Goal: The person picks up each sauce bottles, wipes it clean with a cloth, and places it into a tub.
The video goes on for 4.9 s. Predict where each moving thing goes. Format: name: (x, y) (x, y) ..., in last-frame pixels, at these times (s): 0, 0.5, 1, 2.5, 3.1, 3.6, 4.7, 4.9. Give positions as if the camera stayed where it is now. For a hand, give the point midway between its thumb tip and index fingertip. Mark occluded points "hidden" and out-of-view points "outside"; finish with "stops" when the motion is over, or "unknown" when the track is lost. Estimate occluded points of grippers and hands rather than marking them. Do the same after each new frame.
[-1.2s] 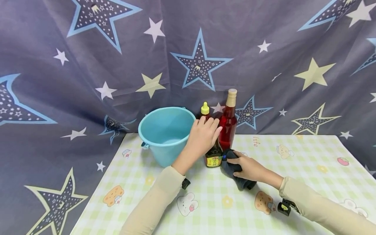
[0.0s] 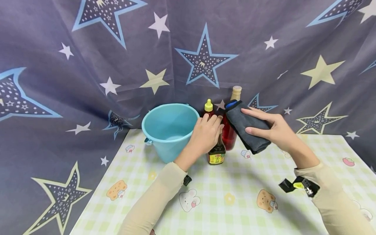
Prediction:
folded dark gray cloth: (247, 127) (233, 133) (230, 135) (229, 137) (229, 148) (231, 150) (234, 154) (235, 157)
right hand: (239, 120) (227, 128) (224, 129) (224, 130) (222, 138) (223, 142) (224, 147) (225, 149)

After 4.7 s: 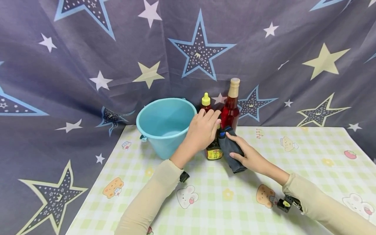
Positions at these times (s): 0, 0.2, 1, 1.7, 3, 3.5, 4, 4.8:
folded dark gray cloth: (232, 150) (233, 153) (236, 160) stops
right hand: (222, 143) (224, 145) (225, 151) stops

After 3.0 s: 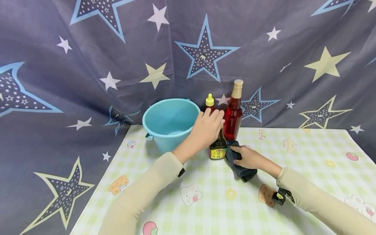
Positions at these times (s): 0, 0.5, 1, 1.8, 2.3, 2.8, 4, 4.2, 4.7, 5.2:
dark soy sauce bottle with yellow label: (217, 143) (217, 141) (216, 141) (217, 141) (218, 141) (217, 141) (193, 94) (186, 90) (188, 97) (186, 104)
left hand: (218, 117) (218, 118) (218, 119) (219, 121) (219, 120) (218, 121) (189, 55) (183, 50) (185, 68) (184, 78)

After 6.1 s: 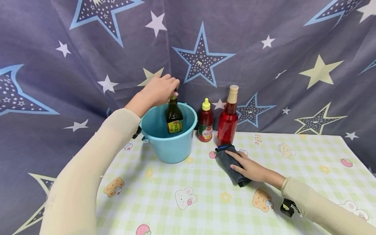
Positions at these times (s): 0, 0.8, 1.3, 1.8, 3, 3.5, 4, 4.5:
dark soy sauce bottle with yellow label: (173, 115) (169, 123) (170, 125) stops
left hand: (172, 92) (167, 104) (167, 108) (167, 108) (197, 90) (224, 85) (233, 89) (231, 89)

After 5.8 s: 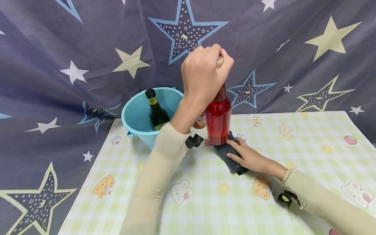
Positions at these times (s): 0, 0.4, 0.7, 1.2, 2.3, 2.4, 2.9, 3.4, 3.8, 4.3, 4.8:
tall red bottle with gold cap: (218, 110) (211, 121) (208, 127) stops
folded dark gray cloth: (231, 155) (234, 147) (235, 143) stops
left hand: (216, 57) (208, 73) (208, 83) (209, 88) (214, 92) (214, 93) (214, 91) (211, 86) (210, 88) stops
right hand: (221, 146) (223, 140) (226, 136) (225, 136) (224, 137) (224, 137) (223, 137) stops

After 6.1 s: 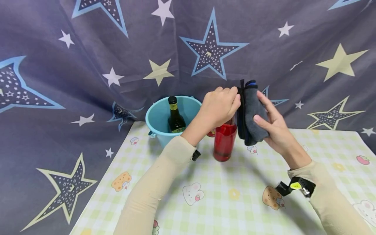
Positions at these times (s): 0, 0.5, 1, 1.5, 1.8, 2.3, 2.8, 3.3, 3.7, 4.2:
folded dark gray cloth: (252, 114) (243, 121) (243, 124) (243, 124) (242, 122) (242, 123) (241, 125) (244, 130) (244, 131) (244, 133)
right hand: (250, 104) (239, 110) (236, 113) (234, 114) (233, 111) (233, 112) (232, 114) (234, 120) (234, 123) (235, 124)

